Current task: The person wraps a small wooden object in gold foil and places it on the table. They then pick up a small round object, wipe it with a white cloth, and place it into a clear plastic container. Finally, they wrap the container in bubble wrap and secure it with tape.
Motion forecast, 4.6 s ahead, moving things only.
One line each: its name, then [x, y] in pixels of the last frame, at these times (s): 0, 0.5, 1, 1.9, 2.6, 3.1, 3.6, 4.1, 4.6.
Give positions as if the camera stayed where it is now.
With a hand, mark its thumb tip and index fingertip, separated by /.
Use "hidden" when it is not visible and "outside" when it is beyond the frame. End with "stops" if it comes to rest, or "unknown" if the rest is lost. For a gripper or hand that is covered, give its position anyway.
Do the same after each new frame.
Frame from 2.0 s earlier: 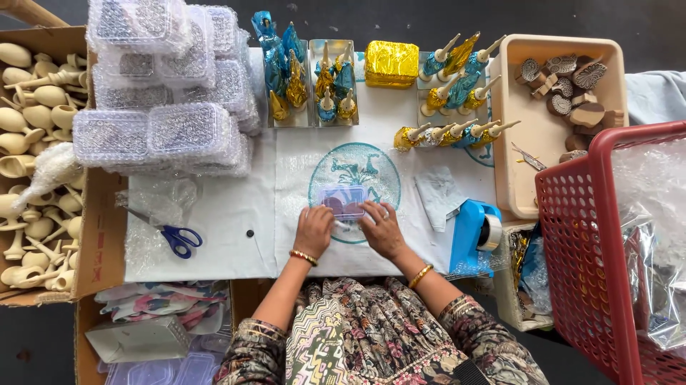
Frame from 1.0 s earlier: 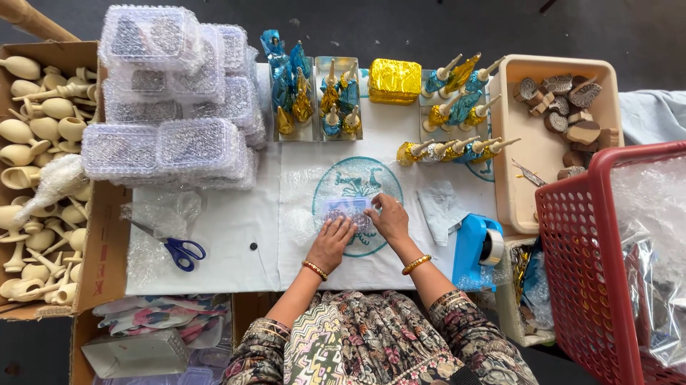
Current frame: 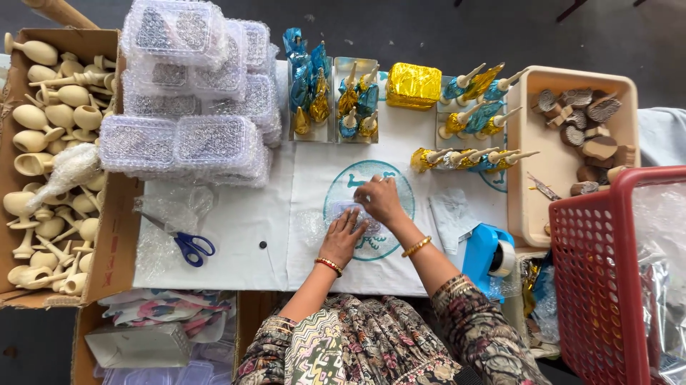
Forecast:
clear plastic container with wooden blocks: [352, 218] [358, 221] [360, 219] [368, 215] [372, 219] [372, 219] [372, 219] [372, 219] [370, 225]
left hand: [350, 235]/[367, 221] [351, 231]/[357, 223] [352, 227]/[356, 215] [350, 231]/[354, 220] [393, 206]/[394, 205] [401, 214]/[399, 212] [397, 226]/[398, 224] [388, 246]/[400, 237] [322, 224]/[302, 180]
right hand: [357, 199]/[357, 198] [360, 221]/[361, 221] [360, 232]/[359, 224] [395, 240]/[402, 222] [401, 234]/[405, 215] [413, 208]/[412, 210] [403, 214]/[410, 218] [405, 216]/[425, 194] [354, 232]/[350, 211]

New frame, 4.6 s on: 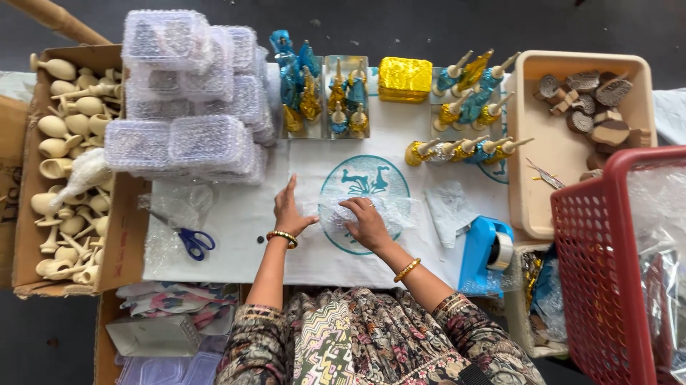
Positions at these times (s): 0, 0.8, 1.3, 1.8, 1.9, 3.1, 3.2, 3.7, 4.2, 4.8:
clear plastic container with wooden blocks: [355, 216] [339, 212] [342, 215] [340, 218] [341, 217] [352, 218] [352, 218] [358, 218] [359, 219] [364, 220]
bubble wrap sheet: [355, 216] [350, 215] [357, 218] [358, 220] [358, 220] [362, 217] [361, 217] [366, 215] stops
left hand: [318, 219]/[295, 176] [297, 218]/[285, 216] [304, 221]/[302, 222] [304, 213]/[301, 219] [304, 213]/[301, 219] [312, 220]/[304, 214] [314, 219]/[308, 217] [342, 215]/[336, 213] [342, 225]/[342, 210] [345, 228]/[343, 209]
right hand: [346, 225]/[341, 204] [320, 228]/[320, 204] [321, 210]/[324, 209] [318, 234]/[317, 230] [318, 234]/[317, 230] [336, 249]/[324, 231] [340, 245]/[328, 229] [359, 234]/[347, 224] [359, 233]/[347, 219] [396, 209]/[416, 194]

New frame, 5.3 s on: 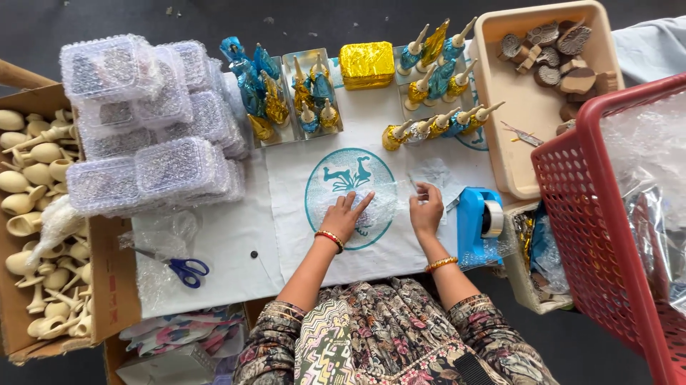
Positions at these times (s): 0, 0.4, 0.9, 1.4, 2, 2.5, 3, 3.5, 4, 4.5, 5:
bubble wrap sheet: [363, 206] [360, 202] [360, 202] [357, 204] [350, 207] stops
left hand: [348, 212]/[372, 191] [353, 218]/[371, 208] [353, 220]/[372, 211] [353, 223]/[374, 217] [345, 218]/[360, 208] [341, 214]/[340, 193] [349, 212]/[340, 195] [339, 202]/[335, 204] [343, 203]/[340, 206] [346, 204]/[344, 207] [342, 209]/[347, 205]
right hand: [410, 197]/[414, 189] [388, 228]/[377, 216] [390, 208]/[387, 199] [384, 199]/[411, 180] [360, 204]/[365, 198] [352, 214]/[350, 197] [355, 211]/[352, 196] [351, 215]/[347, 198] [355, 229]/[344, 209] [359, 247]/[348, 218] [365, 232]/[357, 205]

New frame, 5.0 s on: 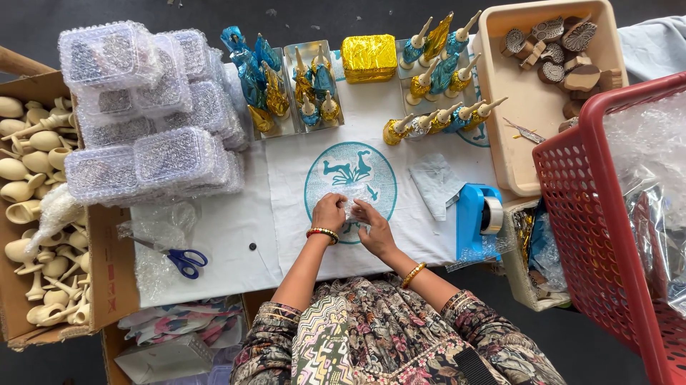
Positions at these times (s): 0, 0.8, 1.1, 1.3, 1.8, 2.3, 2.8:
left hand: [339, 204]/[344, 201] [340, 214]/[346, 201] [341, 214]/[346, 198] [341, 214]/[346, 196] [344, 219]/[348, 195] [343, 219]/[342, 188] [331, 222]/[326, 206]
right hand: [362, 228]/[354, 200] [352, 216]/[349, 200] [357, 217]/[348, 195] [358, 218]/[348, 195] [365, 226]/[351, 200] [362, 213]/[354, 193] [350, 210]/[346, 205]

